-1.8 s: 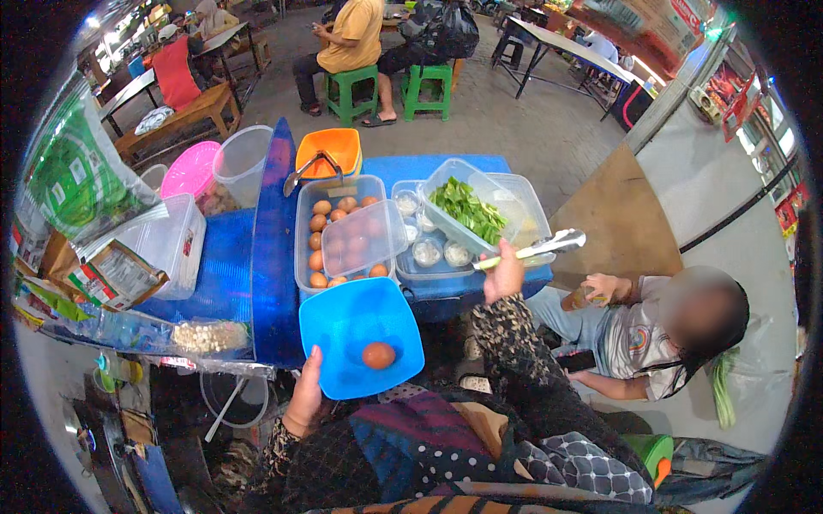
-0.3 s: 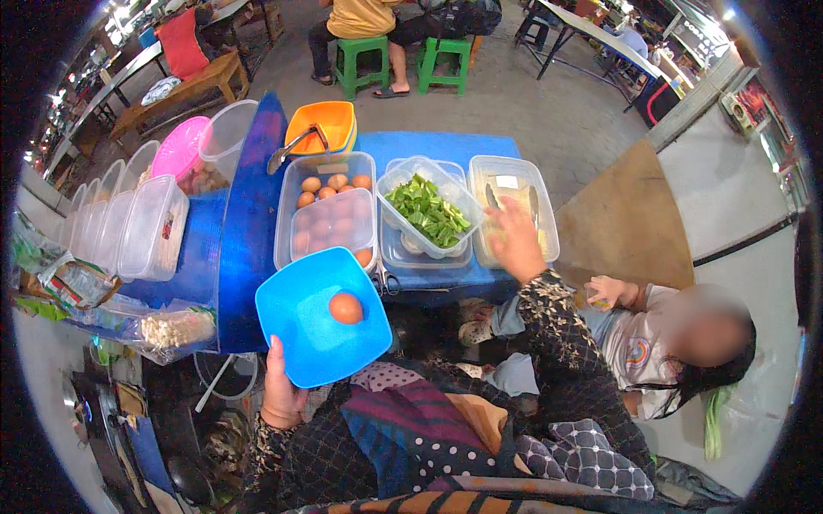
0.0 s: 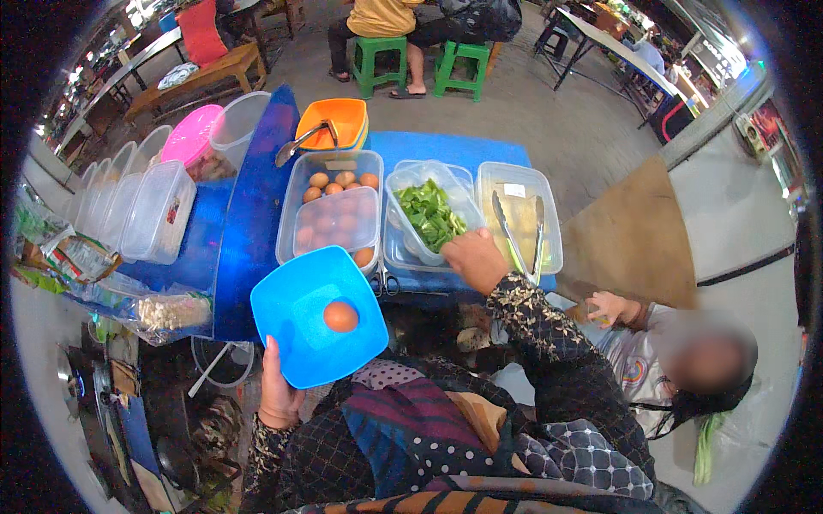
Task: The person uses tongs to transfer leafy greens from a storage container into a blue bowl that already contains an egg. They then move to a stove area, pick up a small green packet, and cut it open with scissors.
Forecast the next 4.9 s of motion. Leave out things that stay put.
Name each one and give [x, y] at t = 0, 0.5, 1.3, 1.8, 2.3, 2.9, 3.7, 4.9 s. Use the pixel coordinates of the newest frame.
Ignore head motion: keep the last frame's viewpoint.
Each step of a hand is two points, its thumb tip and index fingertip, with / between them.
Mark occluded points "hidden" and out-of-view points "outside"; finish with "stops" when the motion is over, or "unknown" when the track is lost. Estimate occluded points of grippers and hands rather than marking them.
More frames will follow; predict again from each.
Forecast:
blue plastic bowl: [319, 316] [322, 325] [323, 322] [324, 320] [325, 323] [326, 327] [331, 326] [348, 324]
metal tongs with green handle: [519, 236] [519, 236] [520, 227] [489, 207] [455, 211] [450, 214] [492, 195] [477, 189]
right hand: [450, 259]/[450, 256] [431, 243]/[430, 226] [502, 255]/[536, 218] [496, 235]/[521, 205] [469, 229]/[483, 210] [478, 226]/[470, 202] [511, 216]/[518, 195] [493, 208]/[499, 197]

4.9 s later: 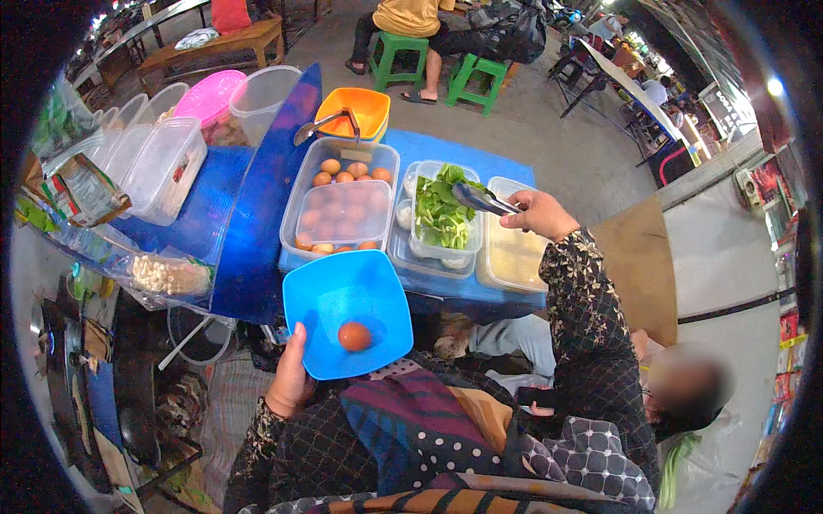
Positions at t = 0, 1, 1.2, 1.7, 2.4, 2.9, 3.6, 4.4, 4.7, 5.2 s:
blue plastic bowl: [347, 315] [366, 295] [385, 282] [401, 298] [388, 293] [402, 292] [366, 317] [184, 435] [179, 442] [200, 412]
metal tongs with green handle: [490, 202] [491, 207] [495, 207] [459, 269] [521, 238] [453, 265] [459, 248] [270, 348] [244, 344] [303, 350]
bunch of leafy greens: [447, 186] [447, 184] [441, 178] [389, 286] [377, 281] [390, 279] [351, 308] [175, 431] [170, 439] [191, 406]
left hand: [295, 323]/[321, 312] [319, 300]/[343, 291] [339, 283]/[363, 277] [353, 294]/[381, 287] [337, 295]/[365, 284] [354, 291]/[384, 281] [317, 326]/[346, 310] [160, 461]/[172, 440] [158, 469]/[167, 450] [165, 434]/[180, 413]
right hand: [502, 222]/[507, 213] [503, 223]/[503, 219] [520, 233]/[510, 215] [489, 298]/[480, 242] [540, 274]/[544, 233] [484, 275]/[478, 254] [496, 263]/[477, 252] [286, 365]/[291, 346] [260, 357]/[267, 333] [314, 379]/[326, 351]

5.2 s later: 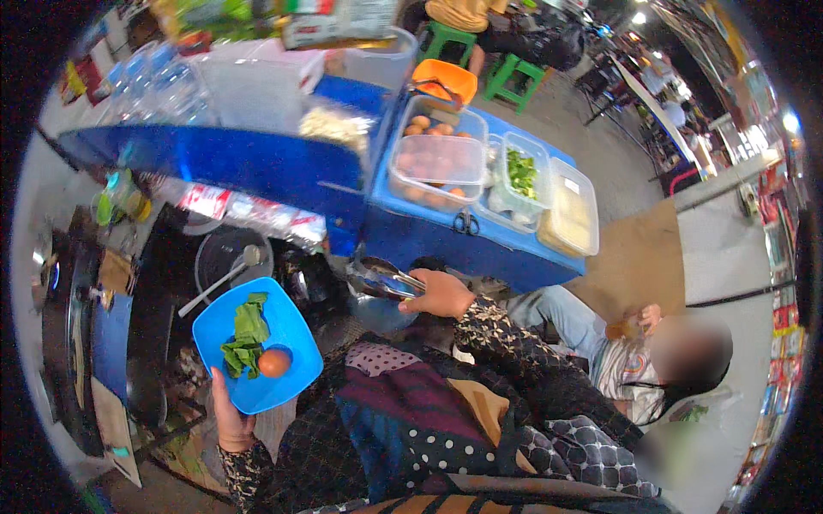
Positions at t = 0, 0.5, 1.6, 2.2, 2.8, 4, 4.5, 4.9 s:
blue plastic bowl: [257, 344] [396, 277] [489, 233] [443, 238] [465, 237] [414, 268] [279, 371] [264, 399]
metal tongs with green handle: [388, 280] [512, 250] [575, 180] [520, 177] [558, 185] [561, 175] [373, 274] [314, 279]
bunch of leafy greens: [247, 337] [387, 267] [482, 224] [434, 231] [455, 230] [406, 262] [268, 369] [256, 398]
left hand: [210, 369]/[228, 348] [346, 276]/[364, 268] [459, 219]/[465, 224] [407, 237]/[412, 235] [434, 229]/[436, 231] [371, 277]/[382, 265] [244, 413]/[254, 383] [236, 439]/[245, 411]
right hand: [401, 308]/[408, 285] [523, 287]/[522, 256] [583, 207]/[594, 174] [534, 192]/[537, 178] [576, 204]/[569, 179] [586, 195]/[578, 169] [397, 289]/[392, 266] [333, 298]/[339, 268]

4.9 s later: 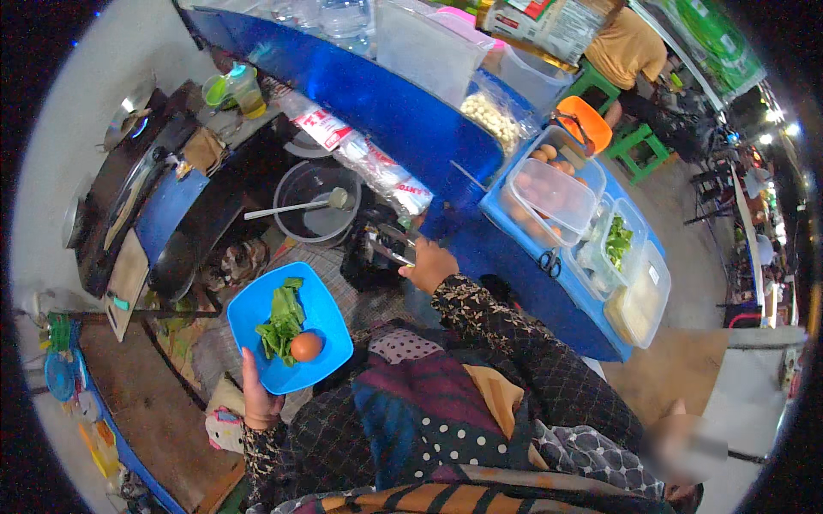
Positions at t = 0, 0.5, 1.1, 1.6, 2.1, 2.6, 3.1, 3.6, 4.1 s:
blue plastic bowl: [289, 328] [419, 286] [592, 248] [594, 229] [581, 224] [579, 230] [574, 234] [614, 248] [649, 306]
metal tongs with green handle: [392, 245] [500, 275] [650, 257] [626, 247] [642, 245] [626, 250] [643, 231] [648, 232] [673, 304]
bunch of leafy greens: [282, 323] [417, 275] [595, 240] [595, 223] [580, 218] [574, 224] [571, 227] [612, 240] [644, 304]
left hand: [241, 348]/[264, 329] [347, 278]/[372, 272] [545, 224]/[551, 226] [548, 209]/[553, 212] [536, 208]/[543, 211] [535, 219]/[542, 221] [529, 223]/[537, 226] [580, 227]/[585, 236] [633, 285]/[619, 287]
right hand: [401, 271]/[420, 247] [501, 312]/[507, 280] [648, 284]/[664, 268] [645, 256]/[642, 252] [654, 263]/[657, 249] [642, 257]/[641, 245] [655, 251]/[660, 232] [647, 267]/[655, 250] [662, 326]/[672, 320]

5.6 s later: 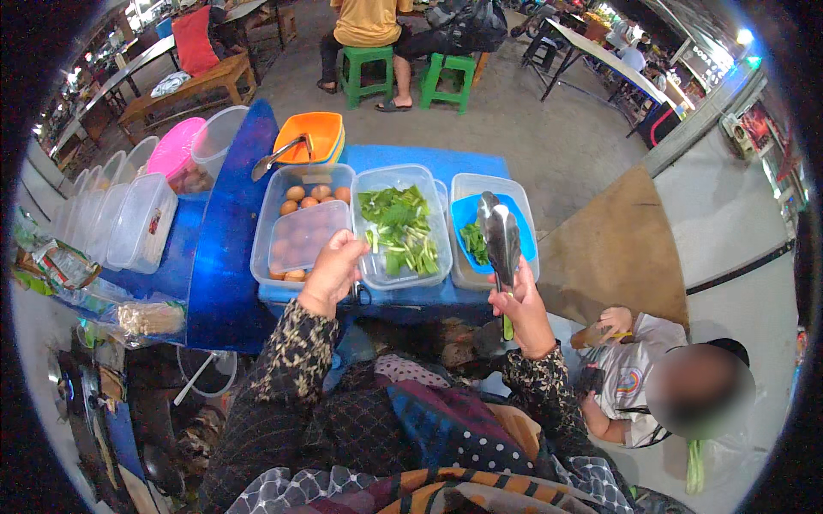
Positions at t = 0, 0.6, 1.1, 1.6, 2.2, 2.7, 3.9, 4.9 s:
metal tongs with green handle: [502, 244] [410, 239] [304, 331] [252, 420] [191, 471] [184, 477] [147, 426] [130, 466]
clear container of chopped greens: [401, 227] [352, 285] [305, 311] [242, 408] [181, 460] [181, 464] [172, 456] [167, 468]
left hand: [366, 242]/[361, 244] [309, 312]/[302, 258] [292, 357]/[263, 299] [242, 454]/[217, 406] [200, 493]/[179, 466] [202, 494]/[180, 470] [188, 486]/[171, 468] [184, 497]/[171, 482]
right hand: [493, 293]/[509, 251] [412, 312]/[441, 235] [354, 348]/[324, 307] [287, 415]/[268, 395] [206, 470]/[187, 455] [191, 471]/[181, 464] [164, 433]/[140, 410] [136, 462]/[124, 452]

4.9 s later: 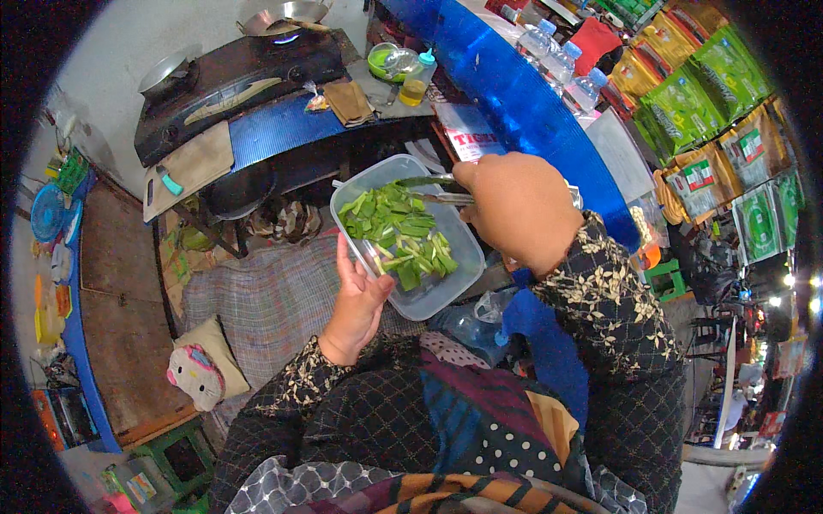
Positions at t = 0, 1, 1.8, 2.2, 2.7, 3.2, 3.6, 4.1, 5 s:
metal tongs with green handle: [437, 189] [434, 245] [479, 234] [527, 220] [459, 246] [504, 234] [492, 239] [446, 257] [452, 249]
clear container of chopped greens: [406, 236] [408, 238] [401, 237] [416, 229] [426, 230] [401, 235] [405, 236] [404, 222] [403, 225]
left hand: [391, 276]/[347, 232] [409, 290]/[349, 235] [399, 278]/[346, 240] [404, 268]/[359, 228] [425, 277]/[365, 231] [398, 275]/[343, 241] [400, 276]/[346, 242] [409, 270]/[345, 231] [401, 280]/[345, 229]
right hand: [471, 210]/[476, 187] [467, 267]/[470, 242] [510, 263]/[511, 230] [542, 247]/[552, 219] [484, 273]/[496, 250] [525, 260]/[533, 234] [516, 273]/[529, 238] [460, 296]/[487, 255] [481, 281]/[489, 246]

